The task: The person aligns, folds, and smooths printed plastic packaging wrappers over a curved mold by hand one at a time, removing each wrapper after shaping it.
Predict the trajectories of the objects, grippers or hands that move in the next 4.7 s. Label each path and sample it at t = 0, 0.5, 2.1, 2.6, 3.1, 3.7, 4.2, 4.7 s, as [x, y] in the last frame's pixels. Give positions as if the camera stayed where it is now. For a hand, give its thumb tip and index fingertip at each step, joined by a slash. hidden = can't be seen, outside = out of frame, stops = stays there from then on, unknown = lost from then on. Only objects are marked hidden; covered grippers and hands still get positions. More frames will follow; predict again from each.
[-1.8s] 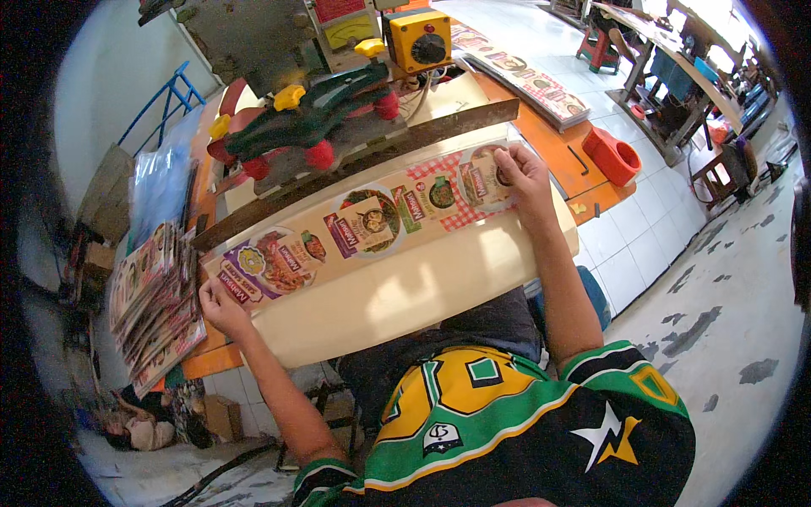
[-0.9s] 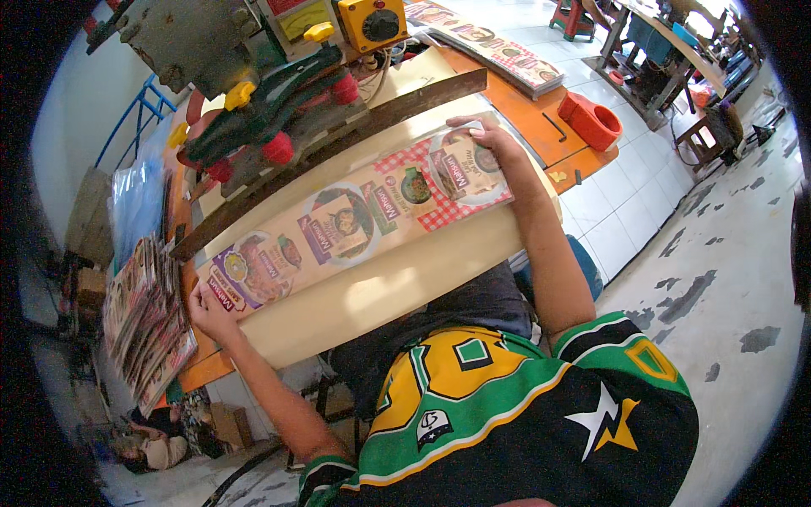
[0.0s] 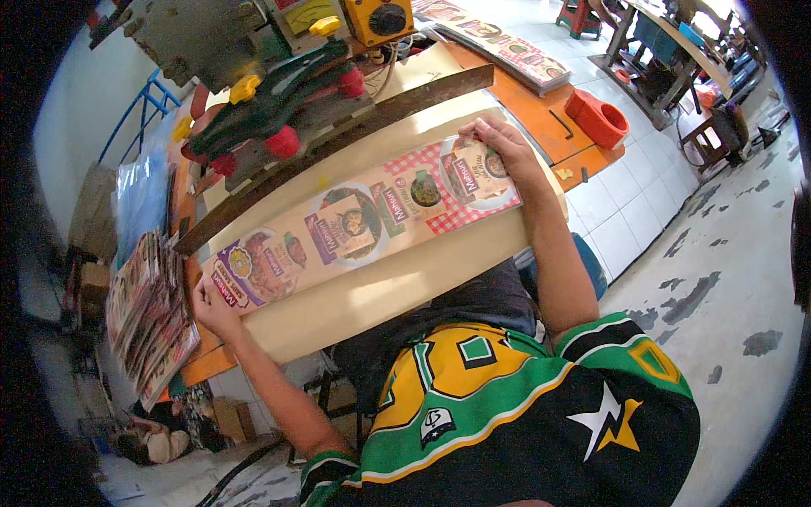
long printed card in clear plastic wrapper: [352, 222] [347, 220] [336, 219] [336, 219] [344, 230] [340, 219] [339, 222] [337, 228]
left hand: [204, 278]/[207, 276] [190, 288]/[195, 285] [177, 306]/[187, 298] [183, 299]/[195, 295] [190, 289]/[202, 290] [184, 301]/[191, 297] [182, 305]/[191, 297] [178, 302]/[171, 308]
right hand: [481, 124]/[463, 132] [483, 124]/[472, 134] [472, 135]/[459, 127] [475, 133]/[459, 127] [482, 127]/[462, 129] [478, 130]/[463, 128] [476, 132]/[461, 129] [473, 142]/[460, 134]

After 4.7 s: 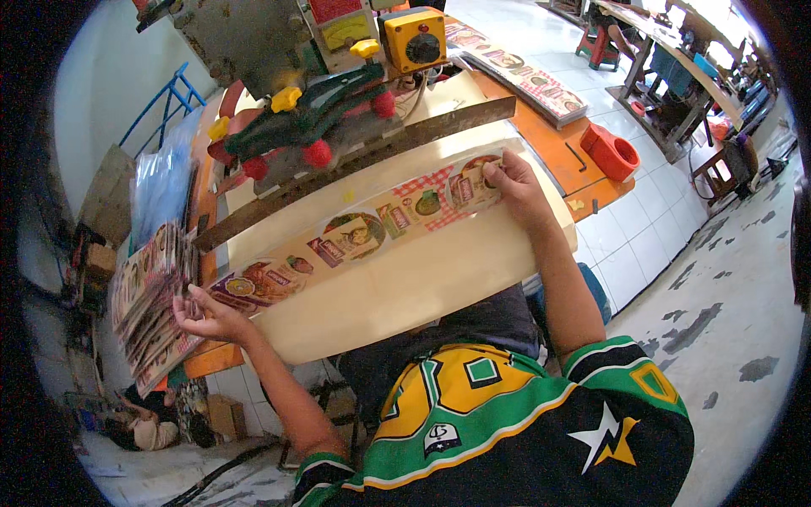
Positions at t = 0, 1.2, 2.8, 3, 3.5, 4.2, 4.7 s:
long printed card in clear plastic wrapper: [355, 236] [325, 263] [386, 223] [317, 248] [323, 248] [363, 235] [506, 245]
left hand: [191, 288]/[182, 293] [468, 183]/[468, 182] [405, 201]/[398, 174] [422, 216]/[414, 201] [418, 198]/[415, 202] [150, 280]/[156, 264] [124, 356]/[125, 345]
right hand: [488, 166]/[476, 158] [459, 196]/[444, 191] [470, 200]/[454, 194] [466, 202]/[450, 195] [465, 202]/[448, 195] [515, 187]/[497, 181] [651, 145]/[636, 138]

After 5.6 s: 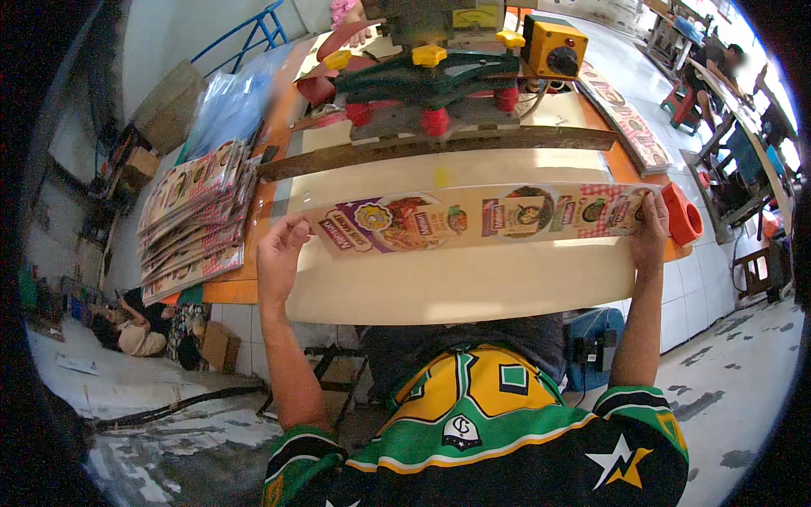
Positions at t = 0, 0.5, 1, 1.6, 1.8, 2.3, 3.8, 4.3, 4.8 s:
long printed card in clear plastic wrapper: [492, 214] [482, 226] [476, 240] [468, 247] [466, 248] [466, 246] [496, 238] [479, 239] [445, 290]
left hand: [303, 222]/[308, 220] [286, 220]/[293, 216] [311, 225]/[316, 235] [305, 225]/[306, 232] [304, 223]/[307, 232] [298, 223]/[302, 231] [311, 213]/[331, 215] [308, 209]/[314, 212] [226, 245]/[236, 243]
right hand: [652, 196]/[642, 193] [633, 191]/[620, 188] [617, 194]/[603, 192] [607, 204]/[595, 202] [606, 203]/[592, 202] [608, 205]/[596, 203] [641, 206]/[629, 203] [630, 218]/[619, 211] [585, 304]/[579, 278]

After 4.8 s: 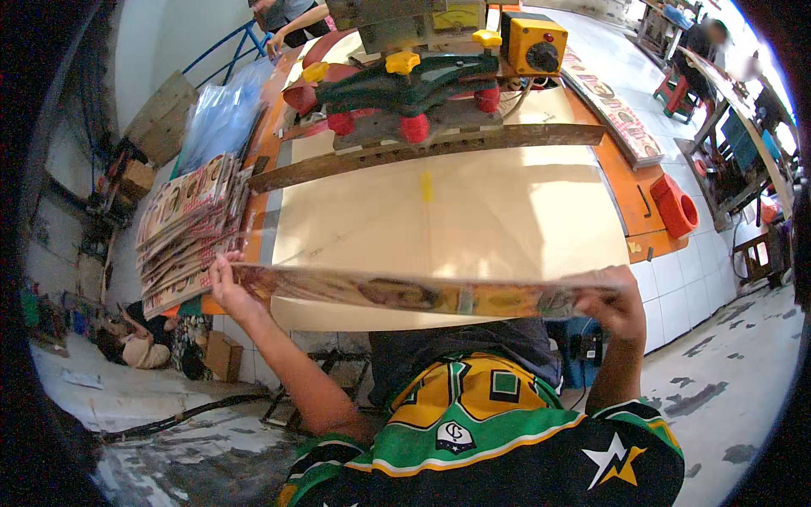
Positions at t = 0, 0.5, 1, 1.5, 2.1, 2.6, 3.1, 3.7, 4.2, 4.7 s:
long printed card in clear plastic wrapper: [431, 295] [426, 343] [489, 277] [517, 231] [498, 232] [417, 228] [400, 247] [411, 243] [421, 227] [459, 254]
left hand: [220, 258]/[230, 256] [198, 287]/[206, 278] [180, 363]/[194, 361] [155, 455]/[155, 445] [196, 330]/[193, 321] [260, 287]/[265, 274] [260, 298]/[258, 291] [266, 291]/[267, 283] [277, 283]/[273, 271] [266, 268]/[271, 248]
right hand: [573, 305]/[566, 278] [566, 361]/[540, 345] [680, 279]/[672, 261] [674, 243]/[669, 227] [663, 236]/[655, 220] [585, 206]/[571, 197] [563, 202]/[542, 198] [565, 198]/[543, 186] [584, 189]/[568, 182] [609, 194]/[590, 184]

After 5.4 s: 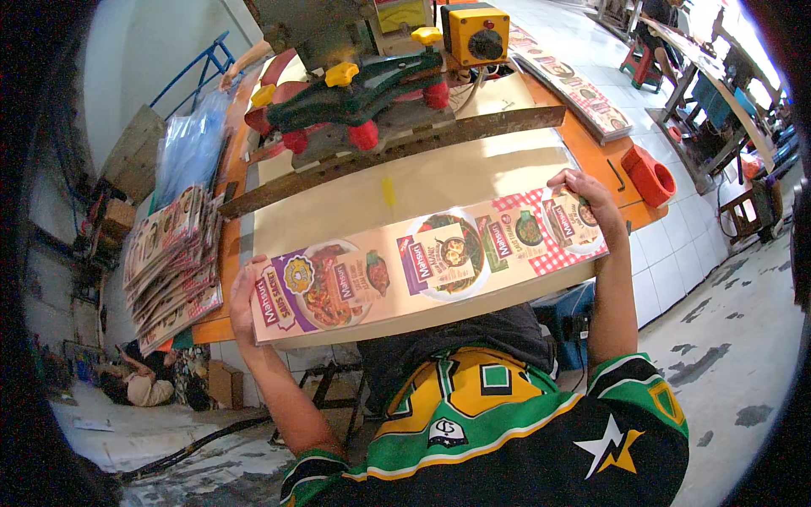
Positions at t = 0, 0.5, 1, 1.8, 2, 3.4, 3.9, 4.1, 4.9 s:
long printed card in clear plastic wrapper: [431, 259] [402, 204] [402, 190] [405, 184] [396, 187] [407, 193] [423, 190] [415, 190] [410, 193]
left hand: [248, 269]/[263, 257] [236, 263]/[238, 256] [251, 258]/[255, 254] [240, 255]/[248, 245] [238, 253]/[244, 245] [251, 261]/[257, 262] [271, 255]/[272, 248] [273, 257]/[274, 247] [258, 258]/[264, 251]
right hand: [572, 178]/[553, 182] [574, 157]/[565, 150] [561, 170]/[549, 164] [577, 156]/[552, 145] [570, 163]/[548, 154] [573, 166]/[561, 157] [591, 167]/[582, 157] [588, 166]/[578, 157] [583, 166]/[574, 158]

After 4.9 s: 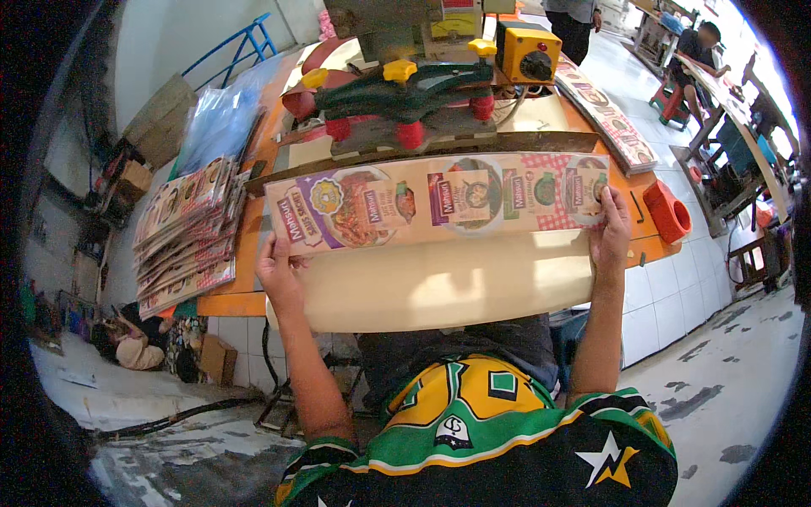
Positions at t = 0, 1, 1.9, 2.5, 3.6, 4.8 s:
long printed card in clear plastic wrapper: [444, 196] [439, 196] [435, 197] [436, 199] [418, 207] [195, 183]
left hand: [282, 237]/[288, 231] [272, 238]/[277, 224] [257, 242]/[269, 234] [259, 244]/[266, 235] [272, 251]/[280, 246] [153, 209]/[161, 221]
right hand: [609, 194]/[601, 186] [604, 197]/[594, 178] [599, 197]/[588, 180] [609, 199]/[588, 184] [597, 210]/[578, 195] [551, 234]/[540, 231]

